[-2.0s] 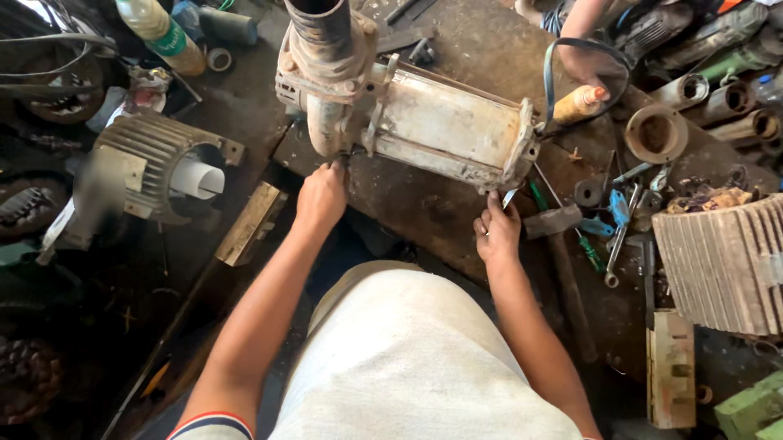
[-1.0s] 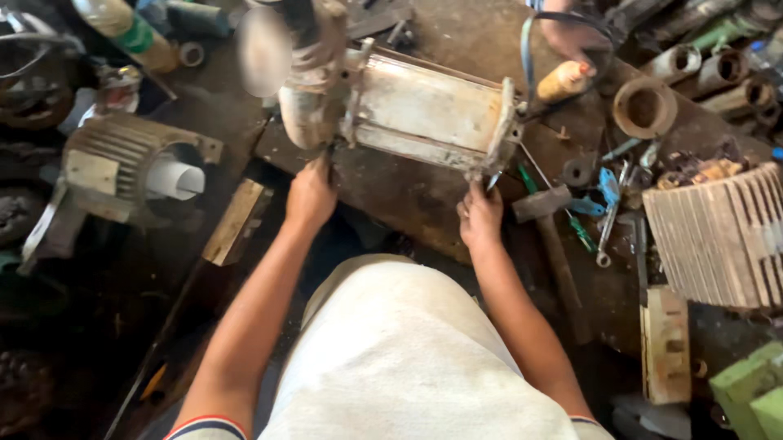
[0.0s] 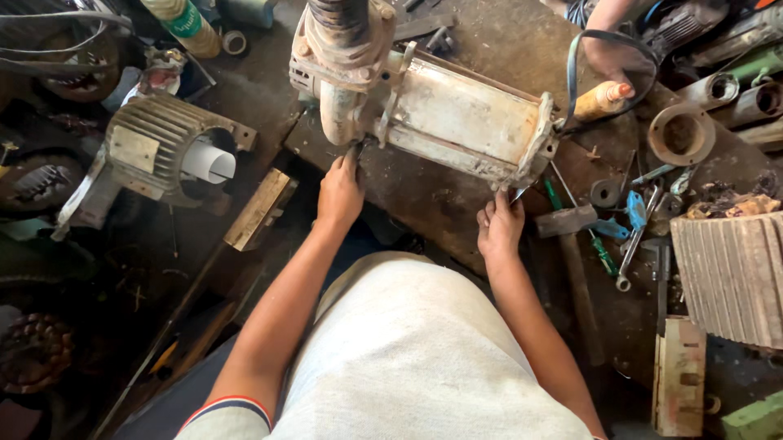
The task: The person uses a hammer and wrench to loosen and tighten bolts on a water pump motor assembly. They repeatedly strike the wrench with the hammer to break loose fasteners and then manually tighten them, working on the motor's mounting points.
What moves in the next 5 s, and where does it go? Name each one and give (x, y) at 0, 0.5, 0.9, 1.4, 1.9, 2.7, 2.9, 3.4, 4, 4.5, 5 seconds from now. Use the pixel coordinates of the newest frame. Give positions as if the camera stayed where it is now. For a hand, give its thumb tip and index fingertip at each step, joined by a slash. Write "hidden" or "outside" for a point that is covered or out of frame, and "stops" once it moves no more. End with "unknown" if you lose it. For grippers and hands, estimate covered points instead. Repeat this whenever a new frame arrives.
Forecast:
small silver wrench: (515, 197) (506, 196) (494, 198) (482, 204) (502, 204) (490, 200) (492, 204) (493, 205) (505, 210) (500, 209) (494, 195)
left hand: (357, 172)/(356, 147) (347, 159)/(347, 150) (354, 154)/(353, 153) (354, 166)/(353, 154) (355, 164)/(354, 156) (351, 162)/(352, 153) (349, 161)/(350, 155) (354, 159)/(355, 154) stops
right hand: (500, 188)/(502, 192) (505, 204)/(508, 191) (492, 200)/(497, 193) (483, 200)/(485, 196) (498, 208)/(502, 201) (495, 194)/(493, 186) (497, 209)/(498, 198) (488, 209)/(490, 203) (498, 224)/(501, 206) (496, 213)/(501, 200) (500, 205)/(492, 192)

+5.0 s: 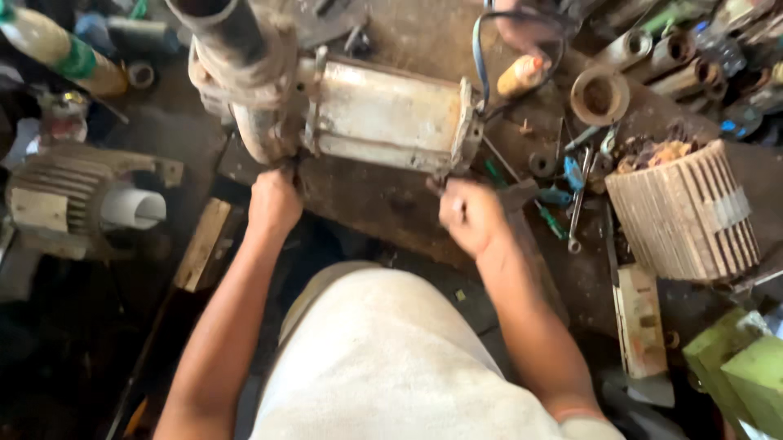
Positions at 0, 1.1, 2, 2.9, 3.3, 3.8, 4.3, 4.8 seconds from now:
small silver wrench: (440, 186) (473, 183) (473, 185) (460, 188) (441, 192) stops
left hand: (297, 178)/(294, 175) (297, 187)/(296, 163) stops
right hand: (448, 195)/(439, 184) (454, 178)/(457, 179) (454, 182)/(456, 177) (457, 192)/(460, 181) (438, 200)/(439, 190) (439, 200)/(440, 188) (440, 188)/(438, 189) (443, 204)/(443, 187)

